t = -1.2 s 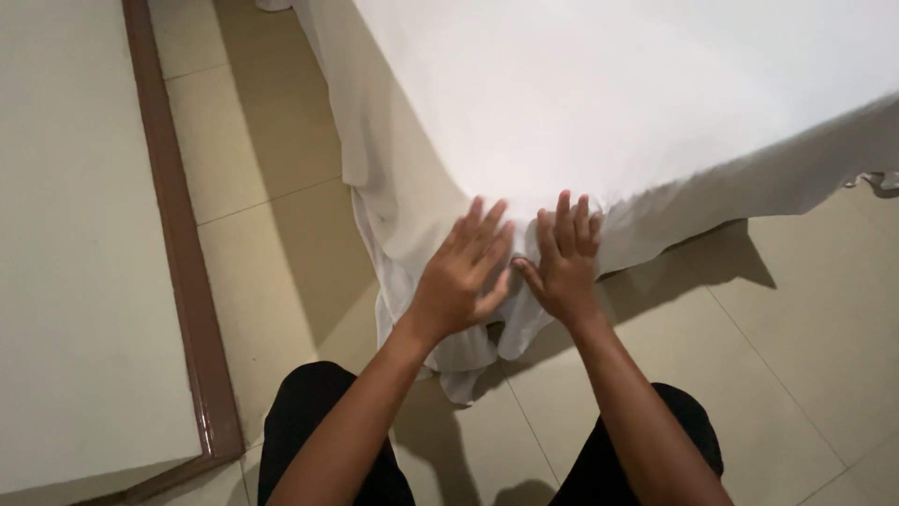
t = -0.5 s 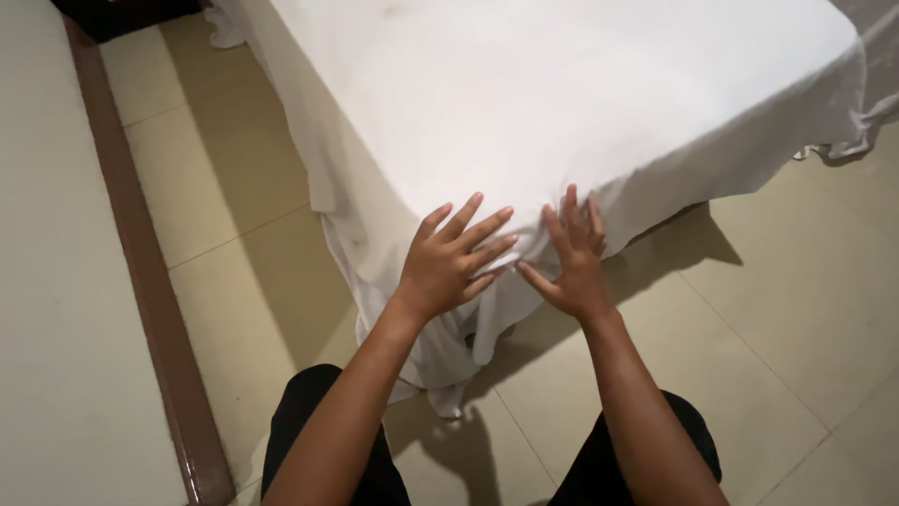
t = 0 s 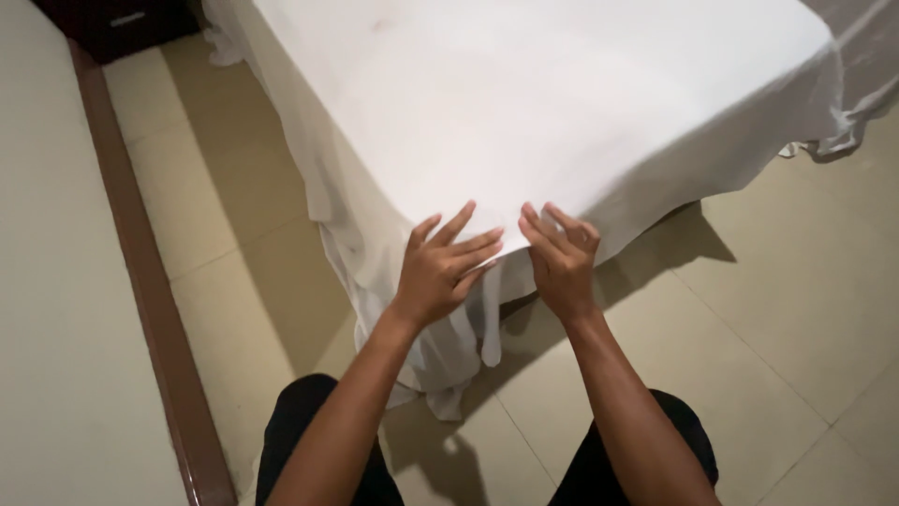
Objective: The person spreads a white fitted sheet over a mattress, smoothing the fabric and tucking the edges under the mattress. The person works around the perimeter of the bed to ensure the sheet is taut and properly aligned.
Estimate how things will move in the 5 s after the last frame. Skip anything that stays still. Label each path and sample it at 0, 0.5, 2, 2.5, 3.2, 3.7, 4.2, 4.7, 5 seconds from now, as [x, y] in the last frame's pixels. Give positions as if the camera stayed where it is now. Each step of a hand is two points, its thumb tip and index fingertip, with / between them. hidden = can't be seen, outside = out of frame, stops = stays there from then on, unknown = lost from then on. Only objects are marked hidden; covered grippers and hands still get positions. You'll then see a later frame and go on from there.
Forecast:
white bed sheet: [513, 119] [518, 118] outside stops
left hand: [491, 264]/[502, 247] [499, 284]/[506, 255] [485, 51]/outside outside outside outside outside outside outside
right hand: [531, 236]/[523, 219] [544, 244]/[538, 232] [661, 86]/[671, 12] outside outside outside outside outside outside

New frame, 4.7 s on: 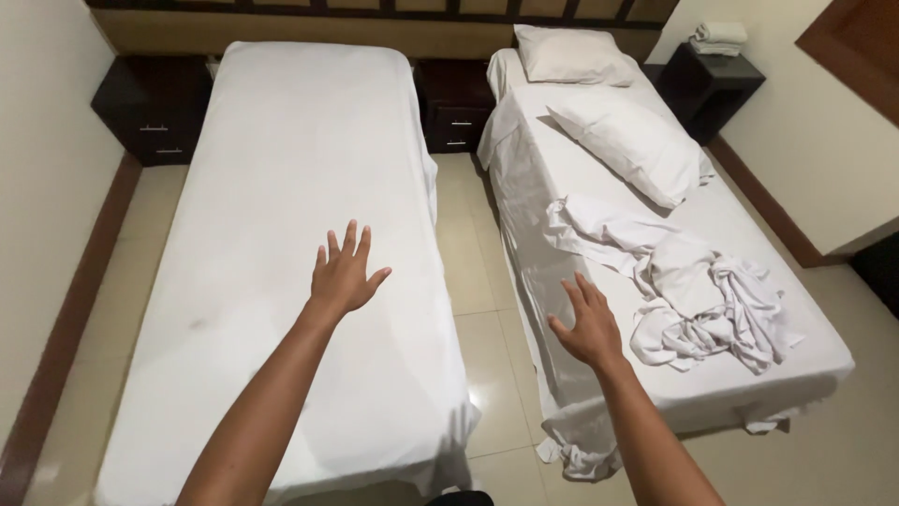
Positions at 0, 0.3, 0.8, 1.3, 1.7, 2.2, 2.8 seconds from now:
left hand: [388, 271]/[365, 228] [404, 250]/[380, 210] [414, 199]/[385, 169] [436, 155]/[403, 131] [442, 139]/[408, 119] [415, 109]/[385, 93] [400, 62]/[374, 45]
right hand: [552, 319]/[566, 280] [553, 281]/[564, 244] [561, 200]/[563, 168] [559, 146]/[556, 118] [542, 118]/[535, 93] [506, 83]/[500, 61] [483, 47]/[475, 27]

